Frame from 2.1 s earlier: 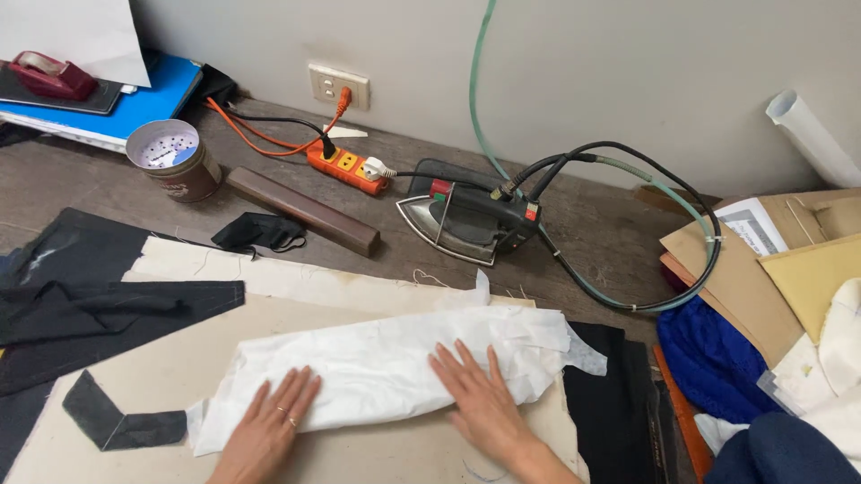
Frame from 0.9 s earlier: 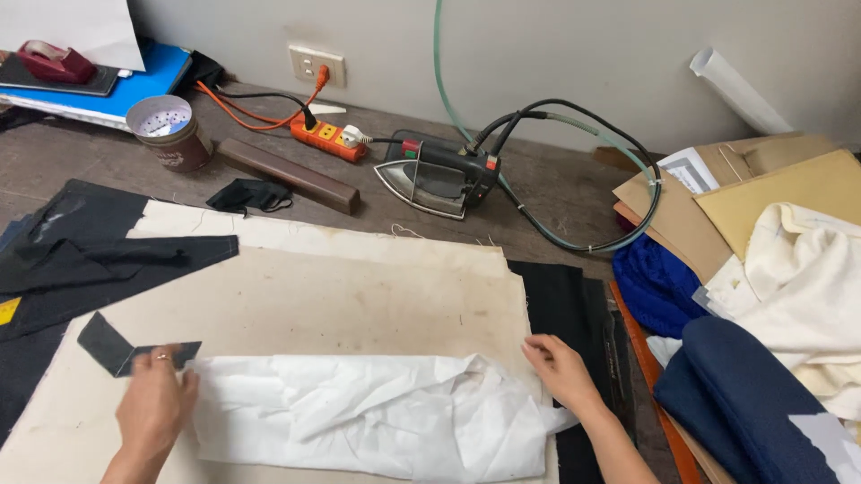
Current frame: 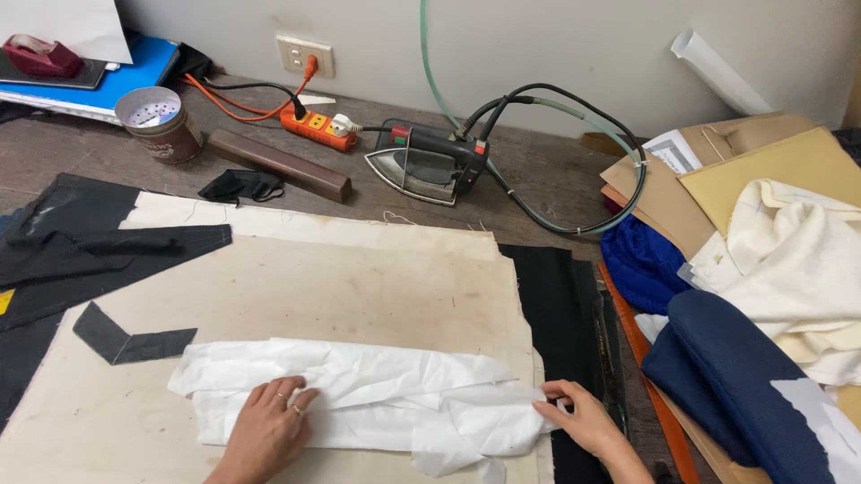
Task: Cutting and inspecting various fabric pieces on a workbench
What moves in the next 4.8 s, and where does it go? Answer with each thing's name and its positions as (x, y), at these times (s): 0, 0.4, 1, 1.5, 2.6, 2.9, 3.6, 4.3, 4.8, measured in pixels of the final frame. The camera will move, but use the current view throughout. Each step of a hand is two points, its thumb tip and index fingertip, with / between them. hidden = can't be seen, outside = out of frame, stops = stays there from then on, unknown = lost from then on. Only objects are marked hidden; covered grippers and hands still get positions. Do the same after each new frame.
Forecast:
white fabric sheet: (370, 401) (370, 401) (363, 404) (364, 403) (303, 378) (281, 383) (255, 394) (208, 404) (204, 403)
left hand: (302, 417)/(315, 391) (422, 408)/(430, 375) (492, 483)/(486, 481) (480, 399)/(474, 404) (176, 397)/(240, 377) (226, 413)/(210, 425) (358, 437)/(326, 399) (148, 439)/(187, 433) (184, 422)/(187, 410)
right hand: (539, 401)/(540, 391) (546, 432)/(547, 436) (534, 437)/(534, 447) (535, 438)/(534, 446) (240, 437)/(254, 415) (245, 444)/(247, 414) (311, 384)/(312, 380) (276, 318)/(264, 359) (313, 370)/(309, 400)

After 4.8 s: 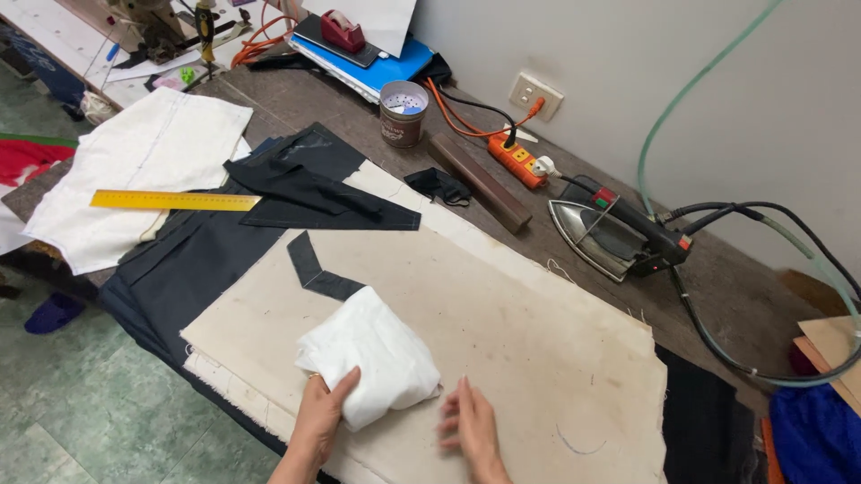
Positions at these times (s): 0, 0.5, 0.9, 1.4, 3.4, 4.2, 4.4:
white fabric sheet: (370, 358) (512, 352) (510, 421) (523, 411) outside hidden hidden
left hand: (357, 367)/(350, 355) (420, 395)/(431, 400) (438, 483)/(444, 423) (480, 441)/(496, 439) outside unknown
right hand: (465, 378)/(447, 401) (521, 361)/(525, 350) outside/(505, 457) outside/(532, 446) outside (735, 445)/(725, 437) (560, 364)/(555, 370)

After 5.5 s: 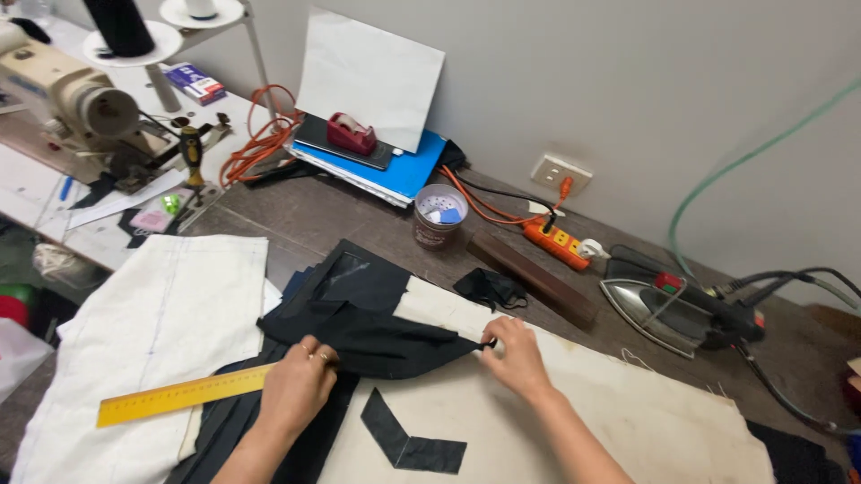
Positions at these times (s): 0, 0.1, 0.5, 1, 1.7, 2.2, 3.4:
black tapered fabric panel with chalk lines: (387, 350) (416, 363) (554, 357) (443, 307) (417, 314) (423, 322) (423, 322)
black tapered fabric panel: (316, 317) (316, 317) (316, 317) (316, 317) (434, 396) (558, 478) outside
left hand: (333, 370)/(333, 362) (351, 362)/(353, 352) (460, 326)/(470, 318) (367, 278)/(384, 265) (408, 342)/(404, 342) (581, 425)/(580, 428) (581, 443)/(571, 448)
right hand: (490, 352)/(487, 346) (523, 356)/(516, 352) (675, 392)/(673, 382) (535, 333)/(529, 327) (464, 371)/(466, 340) outside outside

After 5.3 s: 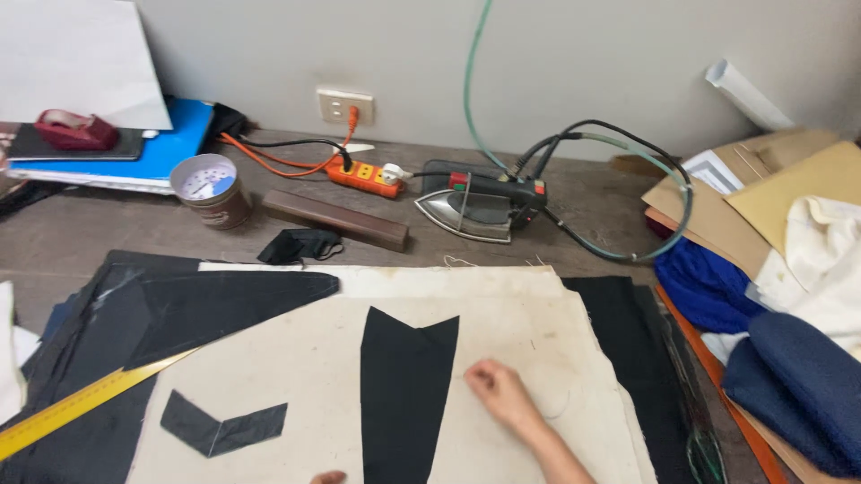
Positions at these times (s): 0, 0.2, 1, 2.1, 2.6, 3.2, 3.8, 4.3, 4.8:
black tapered fabric panel: (405, 397) (406, 395) (392, 359) (376, 419) (371, 420) (384, 449) stops
small dark V-shaped fabric strip: (217, 437) (217, 437) (217, 437) (217, 437) (217, 437) (216, 441) (392, 421) (413, 391) (414, 411)
right hand: (469, 377)/(466, 380) (459, 332)/(458, 323) (475, 304)/(477, 291) (439, 391)/(443, 361) (427, 376)/(430, 340) (420, 374)/(410, 371) (428, 380)/(380, 405) (457, 412)/(448, 411) (440, 437)/(437, 414)

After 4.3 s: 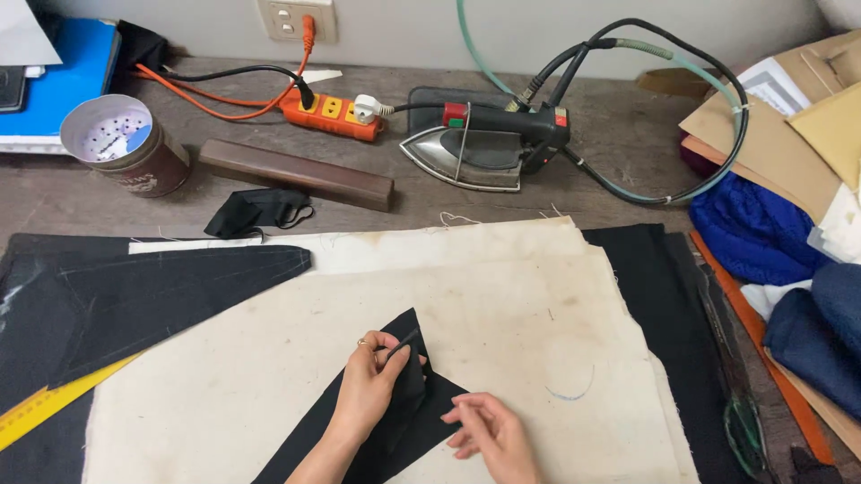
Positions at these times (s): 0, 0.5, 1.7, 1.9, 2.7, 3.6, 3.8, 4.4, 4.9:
small dark V-shaped fabric strip: (408, 383) (411, 405) (416, 388) stops
left hand: (406, 345)/(396, 349) (393, 351)/(381, 356) (411, 347)/(398, 340) (406, 340)/(397, 323) (396, 336)/(396, 313) (396, 336)/(396, 315) (397, 336)/(395, 313) (397, 333)/(395, 313) (387, 334)/(383, 310)
right hand: (463, 409)/(452, 405) (444, 436)/(439, 407) (472, 421)/(474, 400) (473, 424)/(475, 400) (477, 408)/(479, 386) stops

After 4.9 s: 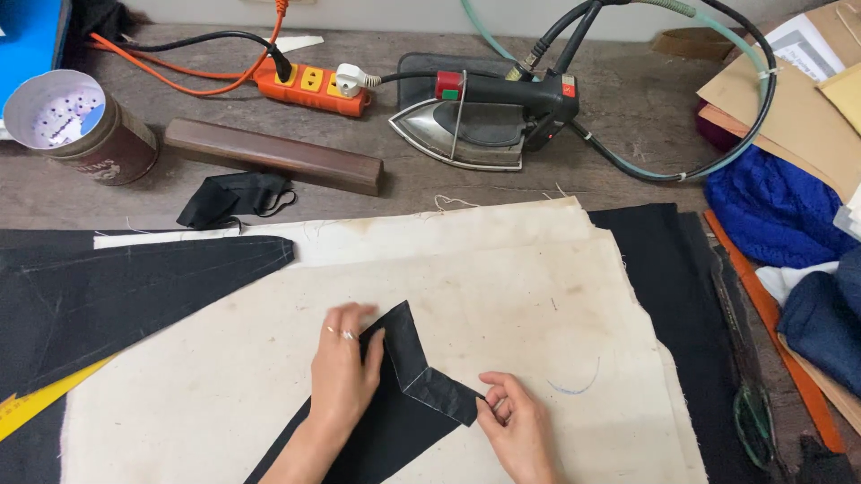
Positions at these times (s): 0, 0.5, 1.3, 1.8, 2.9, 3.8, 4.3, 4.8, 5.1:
black tapered fabric panel: (379, 430) (379, 430) (379, 430) (379, 430) (379, 430) (379, 430) (342, 459) (315, 479) outside
small dark V-shaped fabric strip: (416, 379) (420, 376) (421, 372) (414, 372) (420, 380) (416, 394) (507, 384) (550, 453) (550, 453)
left hand: (379, 334)/(374, 308) (411, 409)/(418, 390) (406, 409)/(420, 388) (407, 412)/(418, 392) (407, 413)/(418, 390) (308, 406)/(295, 389) unknown
right hand: (481, 405)/(480, 381) (479, 405)/(477, 382) (495, 414)/(477, 408) (439, 359)/(417, 342) (512, 402)/(502, 387) (486, 408)/(491, 404) (587, 389)/(585, 385) (409, 335)/(410, 316) (398, 325)/(408, 327)

